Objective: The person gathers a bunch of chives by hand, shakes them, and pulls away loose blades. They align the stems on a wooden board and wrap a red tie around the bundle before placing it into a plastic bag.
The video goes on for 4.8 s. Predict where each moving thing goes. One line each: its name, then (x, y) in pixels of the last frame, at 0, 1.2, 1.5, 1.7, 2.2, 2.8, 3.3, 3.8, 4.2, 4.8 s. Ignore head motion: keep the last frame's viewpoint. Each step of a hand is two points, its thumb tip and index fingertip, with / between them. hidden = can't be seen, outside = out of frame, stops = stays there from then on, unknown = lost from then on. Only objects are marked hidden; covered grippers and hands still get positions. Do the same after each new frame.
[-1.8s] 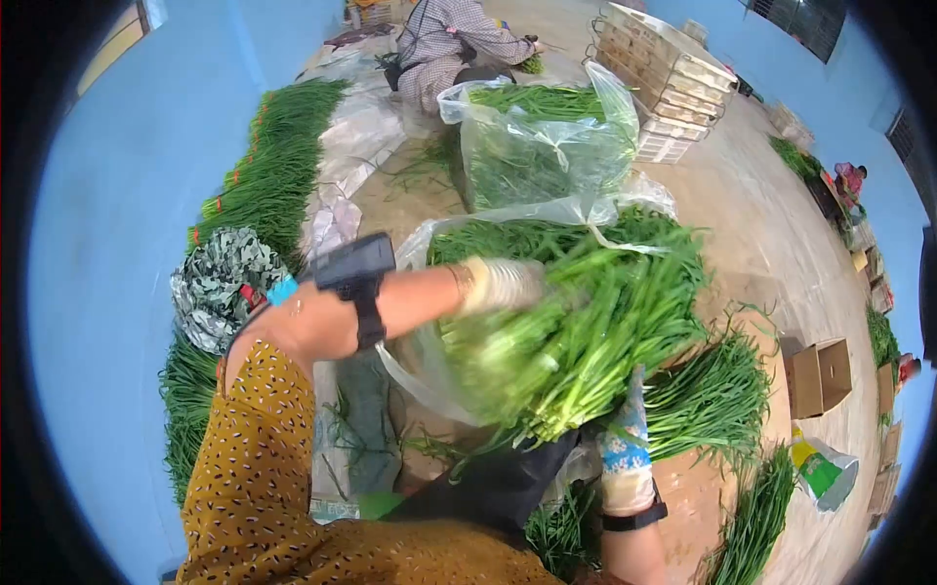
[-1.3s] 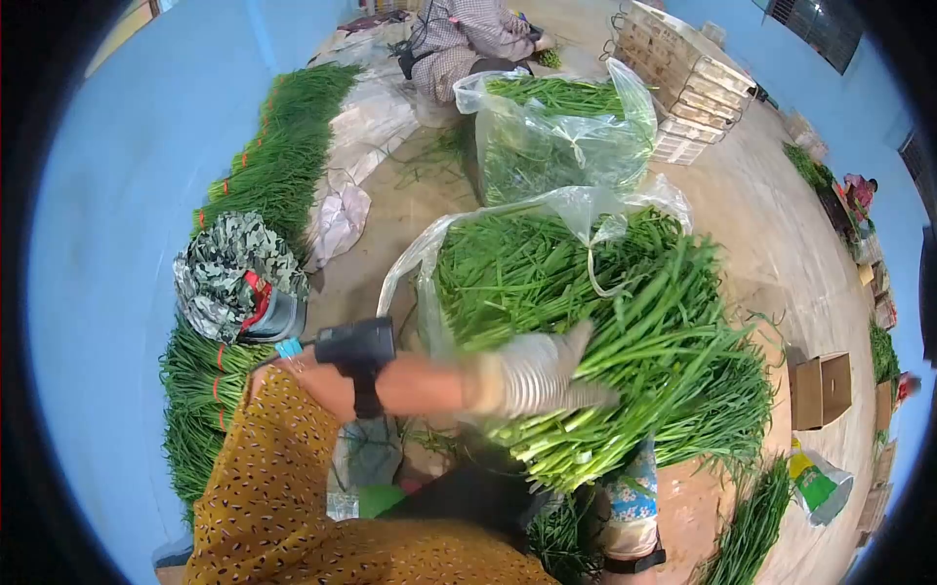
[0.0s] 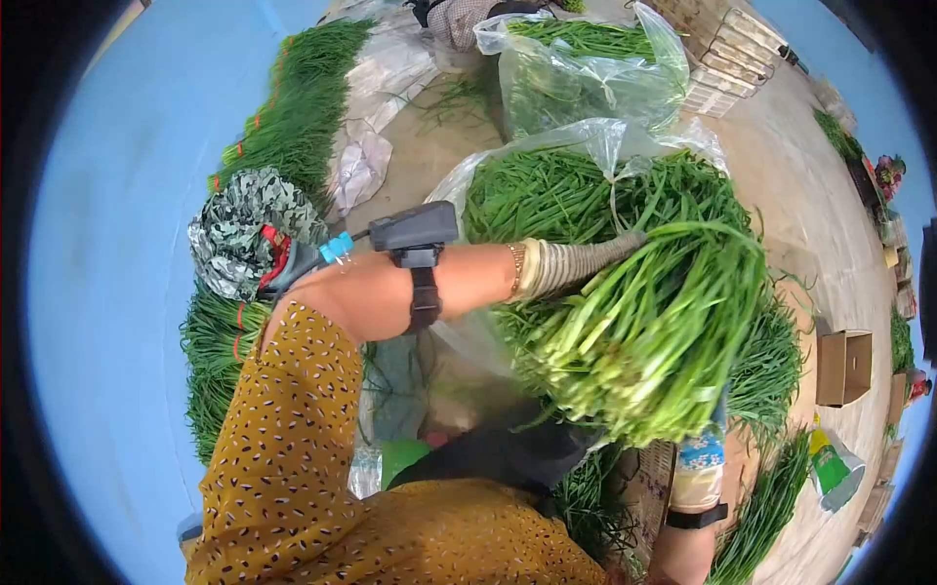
large loose bunch of chives: (651, 329) (602, 209) (659, 205) (706, 268) (797, 502) (735, 500) (756, 496) (756, 505) (747, 515) (747, 515)
aligned bundle of trimmed chives: (764, 366) (764, 366) (764, 366) (764, 366) (764, 366) (764, 366) (764, 366) (764, 366) (746, 385) (750, 383)
left hand: (622, 240)/(643, 273) (572, 150)/(571, 127) (622, 84)/(609, 62) (914, 348)/(892, 293) (781, 573)/(777, 567) (718, 581)/(713, 570) outside/(712, 574) (732, 407)/(742, 375) (755, 381)/(734, 325) (719, 403)/(736, 333)
right hand: (724, 358)/(692, 340) (731, 338)/(736, 288) (899, 360)/(875, 317) unknown

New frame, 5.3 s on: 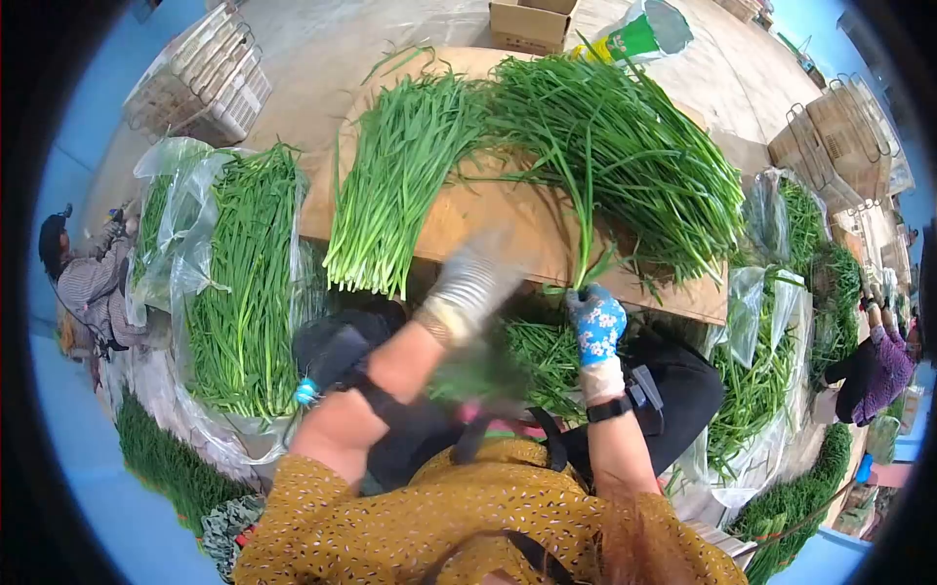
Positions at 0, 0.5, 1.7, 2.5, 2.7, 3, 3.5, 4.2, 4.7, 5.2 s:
aligned bundle of trimmed chives: (395, 178) (395, 178) (395, 178) (403, 174) (406, 180) (416, 160) (377, 152) (339, 144) (420, 171) (395, 179)
single chive stalk: (584, 241) (544, 310) (500, 253) hidden hidden hidden hidden hidden hidden hidden
left hand: (530, 259)/(508, 230) (588, 328)/(590, 329) (533, 322)/(527, 294) (365, 213)/(340, 205) (380, 189)/(330, 176) (402, 205)/(344, 180) (383, 194)/(355, 180) (390, 156)/(361, 133) (601, 232)/(586, 190) (695, 420)/(687, 424)
right hand: (566, 294)/(582, 301) (596, 349)/(596, 347) (560, 352)/(556, 359) (439, 261)/(444, 248) (411, 237)/(427, 222) (382, 234)/(396, 231) (679, 429)/(678, 419) (587, 486)/(580, 490) (633, 488)/(625, 480) (630, 493)/(617, 492)

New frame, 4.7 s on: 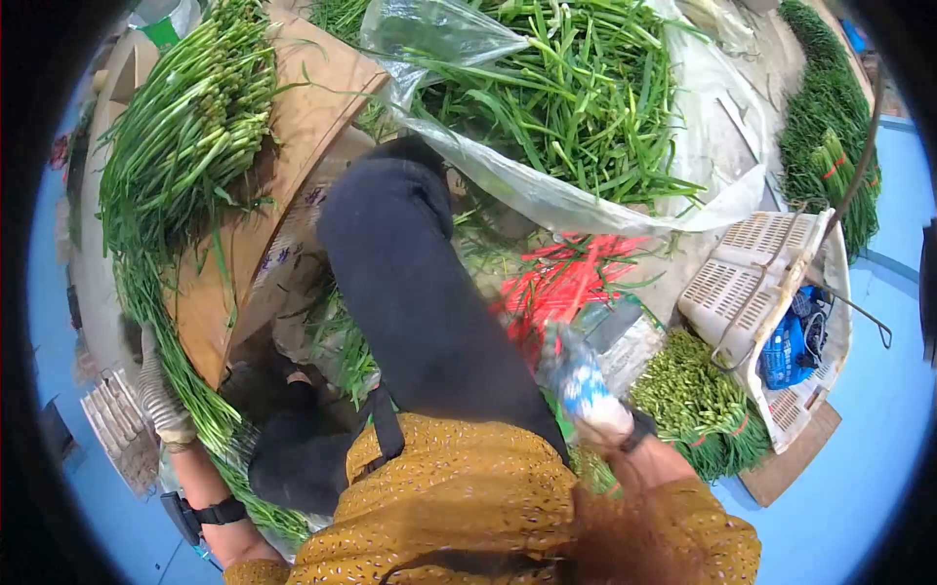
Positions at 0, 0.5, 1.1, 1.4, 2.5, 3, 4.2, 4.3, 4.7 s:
aligned bundle of trimmed chives: (168, 351) (175, 366) (175, 366) (175, 366) (176, 365) (201, 356) (173, 392) stops
red tie strip: hidden (259, 358) (259, 443) (274, 393) (188, 368) (214, 340) (198, 427) stops
left hand: (149, 330)/(131, 317) (261, 429)/(309, 395) (241, 465)/(244, 452) (284, 415)/(286, 409) (207, 407)/(216, 405) (233, 403)/(244, 404) (208, 428)/(209, 426) (211, 427)/(211, 426) (217, 429)/(213, 423)
right hand: (568, 325)/(551, 325) (415, 470)/(414, 466) (277, 376)/(276, 366) (256, 348)/(256, 345) (183, 385)/(184, 382) (191, 333)/(196, 327) (198, 437)/(194, 431) (200, 433)/(195, 427) (205, 435)/(198, 429)

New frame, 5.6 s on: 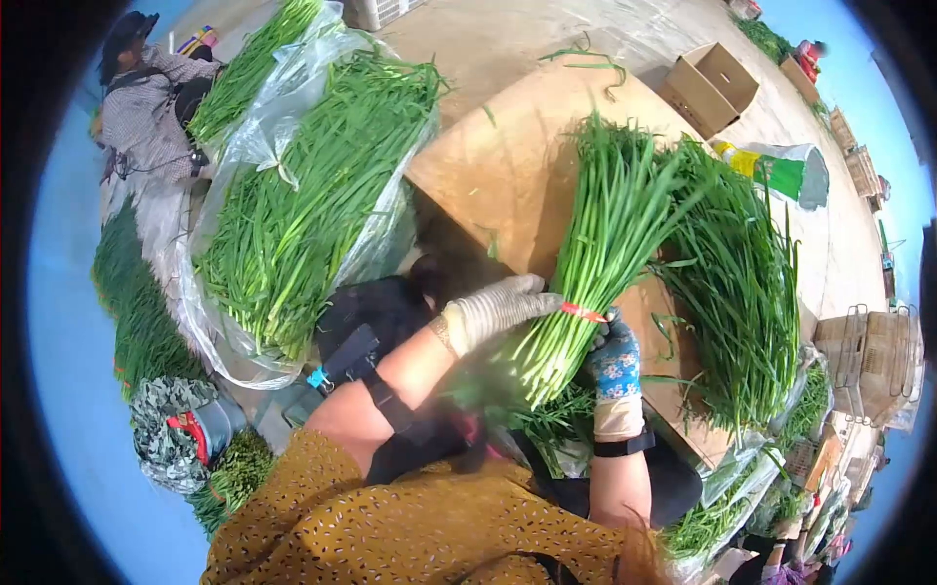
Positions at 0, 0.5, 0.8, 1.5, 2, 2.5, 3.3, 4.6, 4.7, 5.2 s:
aligned bundle of trimmed chives: (603, 256) (621, 262) (620, 254) (595, 229) (654, 93) (652, 110) (527, 210) (517, 221) (517, 223) (525, 207)
red tie strip: (581, 312) (591, 319) (592, 303) (543, 350) (577, 215) (577, 221) (606, 233) (578, 276) (577, 278) (584, 259)
left hand: (560, 307)/(551, 301) (563, 310)/(563, 299) (573, 281)/(564, 263) (563, 341)/(582, 290) (610, 216)/(621, 93) (591, 179)/(593, 135) (558, 322)/(542, 277) (571, 267)/(600, 248) (571, 267)/(599, 247) (576, 289)/(611, 225)
right hand: (613, 309)/(610, 316) (618, 315)/(611, 316) (621, 310)/(613, 313) (578, 336)/(569, 336) (611, 212)/(611, 201) (602, 218)/(603, 210) (580, 254)/(579, 255) (648, 241)/(652, 229) (630, 241)/(633, 232) (606, 297)/(611, 286)

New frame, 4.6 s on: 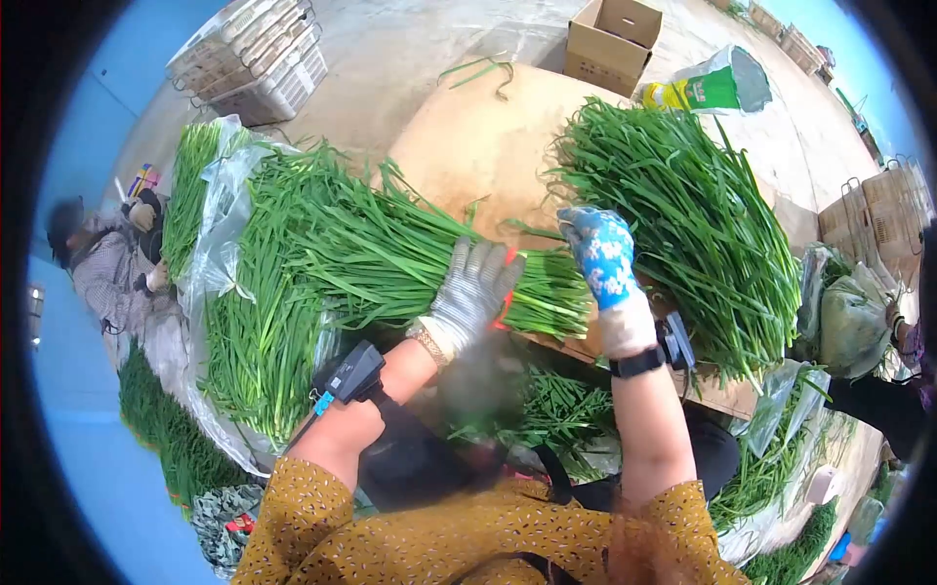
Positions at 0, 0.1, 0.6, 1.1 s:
red tie strip: (507, 292) (506, 295) (508, 274) (497, 274)
left hand: (497, 287)/(517, 257) (498, 287)/(516, 257) (512, 305)/(522, 230) (502, 292)/(513, 223)
right hand: (563, 230)/(564, 216) (547, 237)/(548, 226) (544, 301)/(543, 289) (515, 265)/(515, 258)

